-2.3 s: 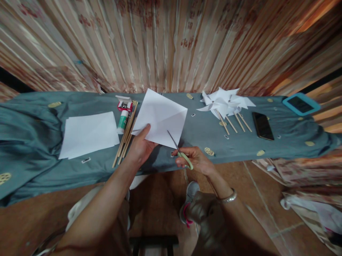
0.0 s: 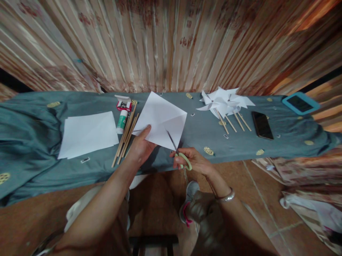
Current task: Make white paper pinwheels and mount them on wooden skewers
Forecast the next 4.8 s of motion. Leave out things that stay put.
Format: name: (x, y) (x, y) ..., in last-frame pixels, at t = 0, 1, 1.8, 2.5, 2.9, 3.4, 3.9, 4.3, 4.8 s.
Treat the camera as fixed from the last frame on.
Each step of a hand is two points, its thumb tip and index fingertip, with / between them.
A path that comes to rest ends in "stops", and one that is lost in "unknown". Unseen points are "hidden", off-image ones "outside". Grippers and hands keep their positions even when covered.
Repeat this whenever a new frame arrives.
white paper square with diagonal cuts: (161, 121) (171, 139) (154, 122) (152, 119) (153, 119) (153, 119) (153, 119) (152, 119) (153, 121)
scissors with pale green handles: (177, 152) (197, 135) (184, 135) (176, 154) stops
left hand: (151, 126)/(157, 120) (160, 131)/(164, 131) (148, 124)/(148, 116) (144, 123)/(149, 116) (144, 124)/(149, 117) (145, 124)/(150, 117) (145, 123)/(148, 116) (144, 123)/(144, 115) (146, 124)/(149, 117)
right hand: (173, 161)/(172, 162) (188, 142)/(188, 135) (179, 135)/(175, 140) (173, 158)/(170, 163) (172, 159)/(170, 163) (172, 159)/(171, 164) (172, 161)/(170, 165) (170, 163)/(169, 163) (170, 163)/(170, 162)

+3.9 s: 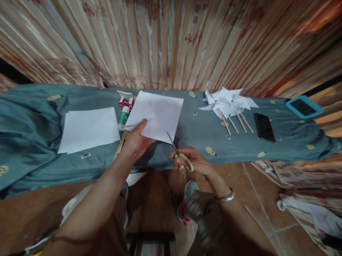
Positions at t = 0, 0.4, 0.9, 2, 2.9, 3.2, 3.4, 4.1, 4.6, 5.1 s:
white paper square with diagonal cuts: (156, 117) (154, 116) (156, 119) (162, 122) stops
left hand: (147, 120)/(150, 113) (147, 120)/(147, 112) (149, 122)/(152, 114) (154, 126)/(160, 120) (156, 126)/(160, 120) (156, 126)/(160, 120) (156, 125)/(161, 121) (156, 126)/(160, 120) (156, 126)/(161, 123) (155, 126)/(158, 124)
right hand: (174, 159)/(171, 163) (172, 162)/(171, 161) (172, 162)/(172, 161) (171, 159)/(171, 157) (171, 160)/(171, 158) (174, 156)/(172, 157) (178, 156)/(171, 157) (176, 156)/(173, 158) (176, 157)/(173, 159) (180, 154)/(169, 161)

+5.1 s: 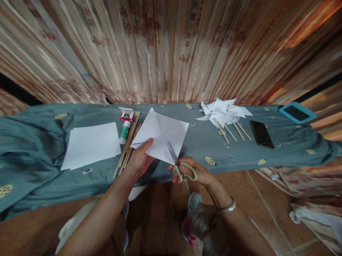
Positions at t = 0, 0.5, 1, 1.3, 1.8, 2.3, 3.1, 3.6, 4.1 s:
white paper square with diagonal cuts: (162, 136) (163, 138) (163, 137) (163, 137) (162, 136) (163, 137) (151, 134) (169, 156) (163, 136)
scissors with pale green handles: (178, 162) (178, 163) (178, 162) (178, 162) (178, 162) (179, 162) (203, 157) (192, 144) (185, 139)
left hand: (155, 139)/(158, 137) (157, 140)/(160, 136) (157, 141)/(160, 136) (157, 140)/(160, 136) (157, 140)/(160, 137) (158, 141)/(160, 136) (146, 137)/(146, 131) (161, 150)/(160, 150) (157, 142)/(161, 139)
right hand: (179, 167)/(170, 173) (176, 169)/(173, 168) (176, 169)/(175, 170) (176, 168)/(174, 170) (172, 169)/(173, 171) (171, 170)/(172, 171) (203, 160)/(193, 160) (184, 151)/(183, 146) (174, 141)/(176, 140)

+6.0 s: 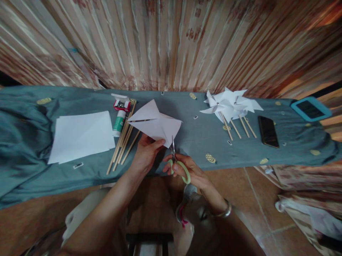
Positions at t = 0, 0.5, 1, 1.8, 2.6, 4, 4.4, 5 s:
white paper square with diagonal cuts: (157, 122) (158, 123) (158, 122) (157, 123) (158, 121) (164, 126) (167, 129) (168, 131)
left hand: (168, 140)/(159, 128) (171, 139)/(162, 127) (170, 139)/(163, 129) (169, 138)/(161, 126) (152, 126)/(156, 117) (158, 130)/(165, 123) (162, 132)/(171, 135) (164, 135)/(181, 135)
right hand: (171, 165)/(164, 164) (168, 162)/(165, 163) (168, 163)/(168, 166) (164, 166)/(166, 165) (162, 173)/(164, 168) (163, 169)/(167, 167) (164, 167)/(169, 166) (166, 164)/(167, 169)

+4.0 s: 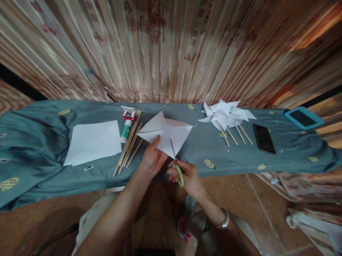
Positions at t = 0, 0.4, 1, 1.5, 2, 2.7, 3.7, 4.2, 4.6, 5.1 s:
white paper square with diagonal cuts: (166, 133) (168, 135) (169, 137) (170, 138) (171, 138) (168, 139) (160, 143) stops
scissors with pale green handles: (176, 164) (177, 163) (178, 163) (179, 162) (179, 162) (176, 166) (204, 143) (208, 139) stops
left hand: (161, 136)/(167, 130) (164, 138)/(172, 140) (166, 140)/(181, 141) (166, 142)/(182, 142) (168, 140)/(183, 145) (164, 140)/(171, 137) (163, 155)/(161, 154) (155, 161)/(157, 163) (118, 149)/(122, 144) (127, 138)/(124, 129)
right hand: (165, 170)/(169, 170) (166, 168)/(170, 168) (168, 166)/(168, 171) (168, 165)/(169, 172) (168, 164)/(169, 172) (167, 168)/(167, 174) (204, 146)/(214, 136) (209, 141)/(212, 138) (203, 139)/(203, 136) (179, 140)/(179, 136)

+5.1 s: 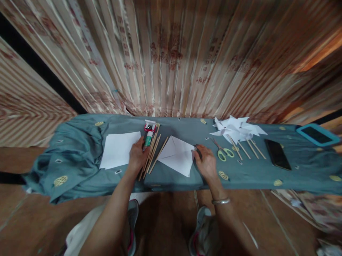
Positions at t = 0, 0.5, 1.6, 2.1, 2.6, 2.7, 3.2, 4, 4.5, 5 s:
green and white glue stick: (148, 141) (175, 153) (193, 158) (194, 143) (190, 146) (189, 146) (186, 147) stops
left hand: (150, 147)/(148, 139) (177, 160)/(173, 153) (181, 166)/(178, 164) (171, 162)/(180, 158) (172, 165)/(181, 159) stops
right hand: (196, 151)/(195, 147) (187, 160)/(183, 158) (197, 155)/(194, 156) (191, 145)/(193, 145) (186, 149)/(188, 149) (185, 149)/(187, 149) (181, 153)/(184, 151) stops

